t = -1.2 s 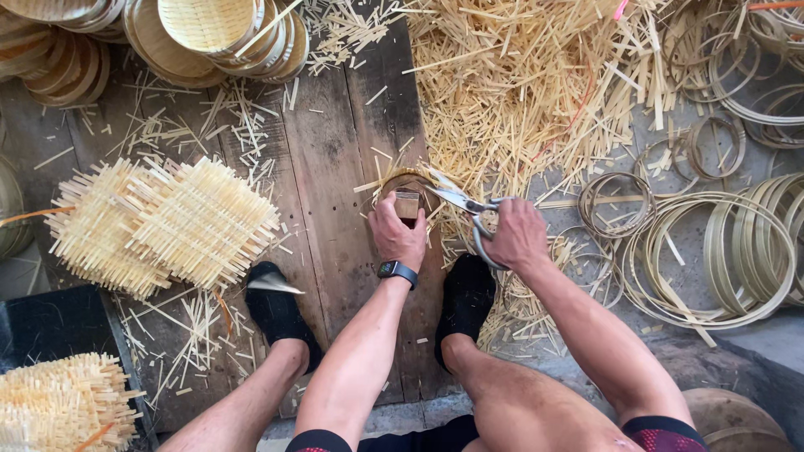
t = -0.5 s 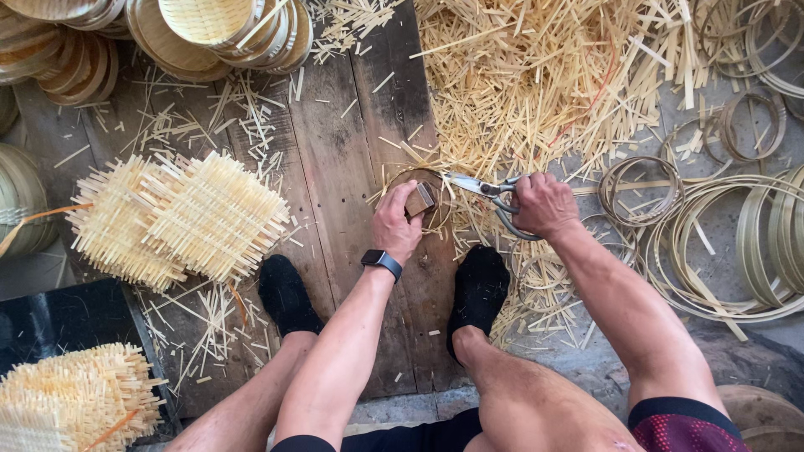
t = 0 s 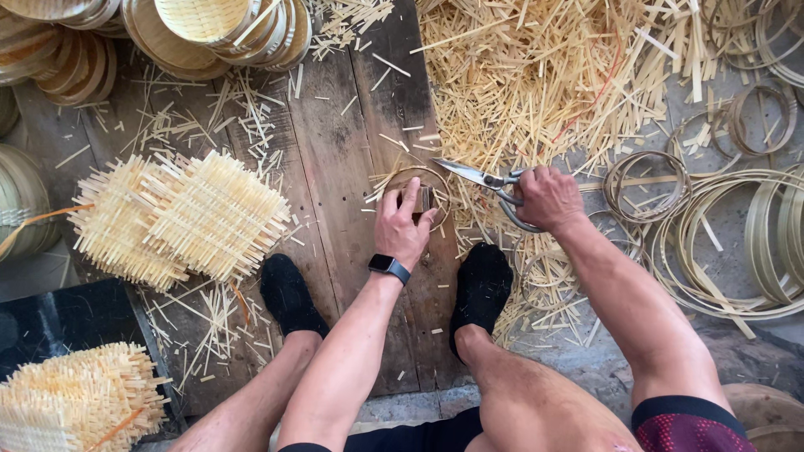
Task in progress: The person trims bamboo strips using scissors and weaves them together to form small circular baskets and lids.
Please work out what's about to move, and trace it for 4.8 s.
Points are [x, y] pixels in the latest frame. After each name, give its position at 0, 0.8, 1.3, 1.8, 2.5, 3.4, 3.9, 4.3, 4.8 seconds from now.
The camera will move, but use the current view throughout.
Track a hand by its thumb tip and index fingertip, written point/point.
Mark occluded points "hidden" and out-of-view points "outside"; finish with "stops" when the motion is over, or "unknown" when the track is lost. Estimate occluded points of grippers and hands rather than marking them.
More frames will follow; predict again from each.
metal scissors: [496, 186] [477, 187] [483, 187] [479, 186] [468, 185] [529, 144] stops
round wooden mold with block handle: [421, 200] [420, 199] [413, 204] [409, 204] [406, 205] [432, 220] [435, 221] [430, 214] [439, 224]
small round woven bamboo tray: [418, 196] [412, 195] [409, 201] [409, 202] [410, 205] [429, 221] [430, 221] [425, 214] [423, 212]
left hand: [433, 212]/[417, 176] [422, 218]/[418, 182] [422, 214]/[403, 181] [428, 224]/[416, 188] [408, 225]/[427, 202] [408, 210]/[400, 197] [408, 206]/[401, 200] [409, 235]/[412, 230] [407, 225]/[404, 209]
right hand: [514, 188]/[532, 182] [503, 188]/[518, 183] [510, 191]/[519, 182] [500, 193]/[517, 180] [493, 196]/[506, 177] [453, 199]/[453, 199] [453, 199]/[458, 201] [454, 225]/[460, 227] [438, 223]/[457, 208]

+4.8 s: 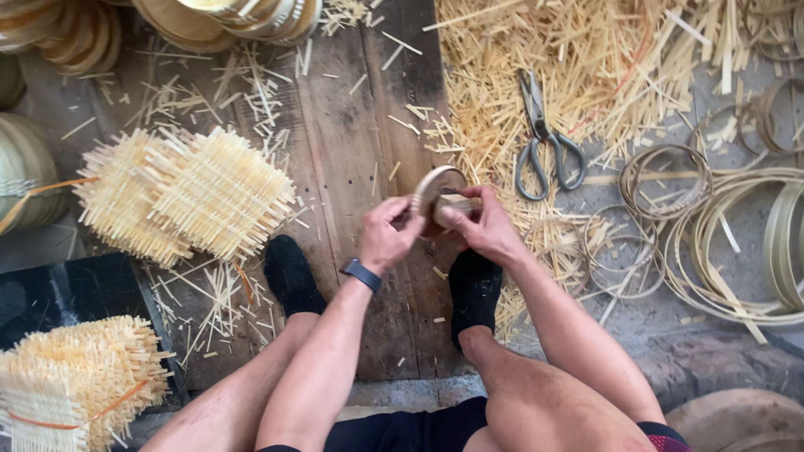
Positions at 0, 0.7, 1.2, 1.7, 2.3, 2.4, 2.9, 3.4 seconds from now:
round wooden mold with block handle: [448, 205] [443, 217] [398, 237] [375, 238] [398, 237] [398, 237] hidden hidden
small round woven bamboo tray: [432, 198] [289, 63] outside outside hidden hidden hidden hidden
square woven bamboo mat: [226, 193] [226, 193] [226, 193] [227, 196] [305, 179] [380, 183] [417, 202] [415, 194]
left hand: [415, 211]/[413, 195] [207, 72]/[253, 56] [405, 206]/[404, 200] [214, 232]/[199, 228] [256, 194]/[252, 195] [332, 200]/[316, 194] [385, 207]/[369, 198] [386, 202]/[371, 189]
right hand: [447, 209]/[467, 195] [479, 201]/[469, 203] [439, 206]/[430, 205] [433, 213]/[429, 213] [466, 189]/[457, 186] [473, 187]/[457, 186] [445, 206]/[453, 193] [453, 197]/[465, 184]

